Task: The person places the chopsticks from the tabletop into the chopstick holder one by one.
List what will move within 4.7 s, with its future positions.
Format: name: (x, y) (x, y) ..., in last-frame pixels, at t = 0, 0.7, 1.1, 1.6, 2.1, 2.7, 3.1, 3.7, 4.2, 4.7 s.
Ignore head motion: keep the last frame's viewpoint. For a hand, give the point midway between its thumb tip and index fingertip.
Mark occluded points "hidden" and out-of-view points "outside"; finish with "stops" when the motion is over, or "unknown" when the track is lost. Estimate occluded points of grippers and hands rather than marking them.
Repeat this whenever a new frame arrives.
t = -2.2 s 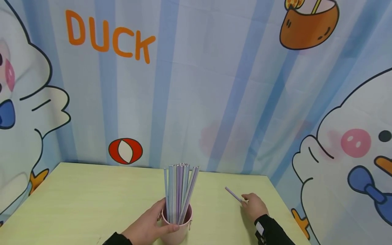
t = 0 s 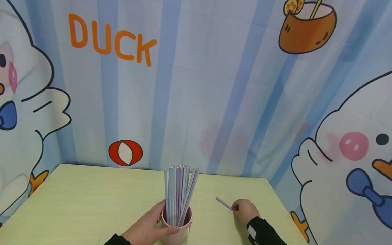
purple straw-like chopstick: (235, 211) (229, 213) (228, 209) (230, 205) (229, 202) (223, 191) (216, 182) (207, 170) (201, 171) (198, 178)
right hand: (230, 204) (224, 205) (222, 200) (223, 194) (222, 184) (220, 172) (215, 164) (209, 154) (204, 157) (201, 164)

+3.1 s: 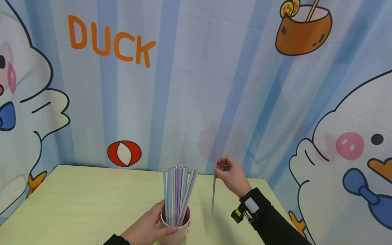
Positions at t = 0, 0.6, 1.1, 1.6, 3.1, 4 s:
purple straw-like chopstick: (214, 182) (205, 170) (199, 172) (196, 179) (190, 193) (189, 196)
right hand: (214, 164) (207, 155) (203, 157) (200, 164) (194, 180) (191, 187)

